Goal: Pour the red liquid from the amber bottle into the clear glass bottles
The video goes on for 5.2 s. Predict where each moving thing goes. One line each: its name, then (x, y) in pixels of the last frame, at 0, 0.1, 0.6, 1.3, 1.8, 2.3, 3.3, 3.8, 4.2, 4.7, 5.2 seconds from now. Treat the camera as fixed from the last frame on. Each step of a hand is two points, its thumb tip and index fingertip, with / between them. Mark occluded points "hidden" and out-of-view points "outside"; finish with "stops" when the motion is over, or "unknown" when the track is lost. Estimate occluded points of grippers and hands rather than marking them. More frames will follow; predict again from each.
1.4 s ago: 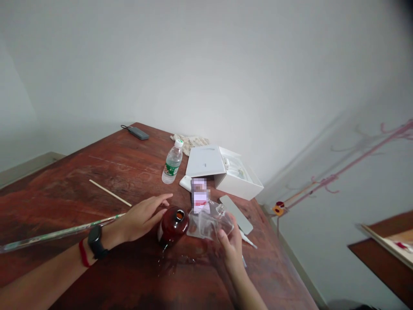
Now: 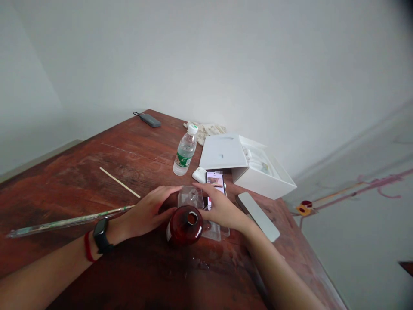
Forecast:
amber round bottle: (185, 225) (185, 225) (185, 225) (185, 225) (185, 225) (185, 225) (185, 225) (185, 224) (183, 224) (178, 222) (174, 229)
left hand: (178, 210)/(183, 191) (179, 211)/(184, 193) (178, 212)/(184, 195) (173, 206)/(181, 189) (172, 203)/(181, 195) (171, 204)/(181, 201) (171, 220)/(181, 205) (178, 253)/(187, 206) (181, 260)/(190, 206) (180, 246)/(190, 204) (177, 260)/(183, 207)
right hand: (193, 213)/(190, 185) (192, 214)/(189, 187) (193, 213)/(188, 188) (222, 193)/(217, 196) (215, 221)/(227, 243) (206, 227)/(204, 229) (198, 250)/(216, 257) (203, 269)/(211, 253) (230, 246)/(223, 256) (214, 251)/(203, 257) (201, 260)/(200, 243)

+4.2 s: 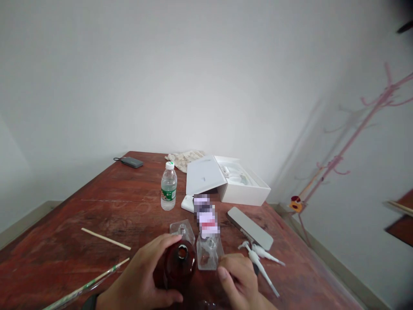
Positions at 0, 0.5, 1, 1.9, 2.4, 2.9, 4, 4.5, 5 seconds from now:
amber round bottle: (179, 263) (176, 264) (171, 273) (188, 294) (194, 280) (194, 280) (193, 282) stops
left hand: (183, 306)/(180, 240) (180, 292)/(181, 239) (178, 309)/(174, 243) outside/(192, 255) (175, 273)/(183, 251) (172, 252)/(174, 227) (169, 263)/(184, 247) (168, 256)/(180, 238) (168, 249)/(176, 236)
right hand: (221, 269)/(222, 285) (210, 281)/(207, 295) (200, 297)/(198, 278) outside/(187, 255) outside/(189, 255) outside/(189, 255) outside/(190, 256) stops

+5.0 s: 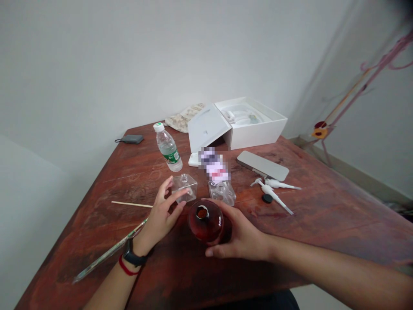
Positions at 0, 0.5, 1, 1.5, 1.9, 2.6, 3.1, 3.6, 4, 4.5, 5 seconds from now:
amber round bottle: (206, 221) (205, 222) (205, 223) (204, 223) (204, 222) (209, 224) (230, 208) (242, 168) (206, 163) (197, 172) (200, 175)
clear square bottle: (185, 188) (183, 191) (183, 192) (181, 194) (180, 194) (175, 193) (165, 190) (170, 201) (161, 200) (152, 199) (158, 199)
left hand: (182, 202)/(187, 190) (180, 200)/(177, 183) (179, 200)/(180, 185) (180, 200)/(180, 190) (187, 205)/(182, 186) (182, 202)/(170, 183) (175, 201)/(162, 181) (175, 209)/(163, 174) (168, 212)/(156, 179) (159, 205)/(147, 175) (170, 207)/(156, 176)
right hand: (208, 263)/(199, 205) (207, 263)/(197, 205) (207, 265)/(198, 205) (208, 266)/(197, 206) (207, 267)/(197, 205) (210, 268)/(201, 206) (227, 243)/(228, 188) (234, 189)/(238, 153) (202, 185)/(200, 147) (201, 190)/(189, 155) (206, 187)/(188, 161)

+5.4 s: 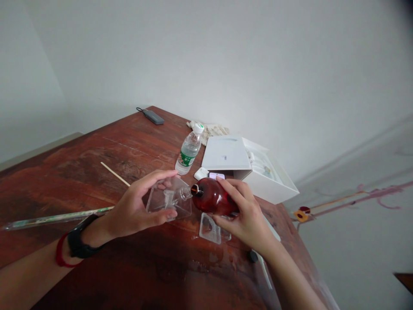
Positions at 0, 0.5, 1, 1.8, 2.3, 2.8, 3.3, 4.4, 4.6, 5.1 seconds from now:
right hand: (215, 209)/(215, 177) (219, 208)/(215, 178) (222, 209)/(214, 181) stops

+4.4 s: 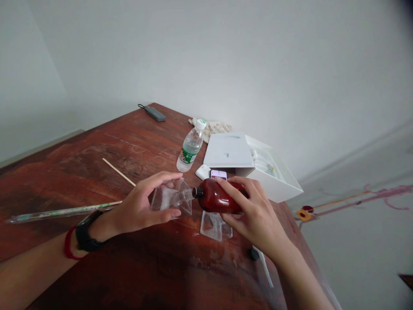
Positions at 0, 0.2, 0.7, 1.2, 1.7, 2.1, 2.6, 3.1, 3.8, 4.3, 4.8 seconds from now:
left hand: (181, 212)/(184, 177) (181, 212)/(184, 177) (181, 212)/(184, 177) (180, 212)/(184, 177) (181, 212)/(185, 177) (180, 212)/(186, 185) stops

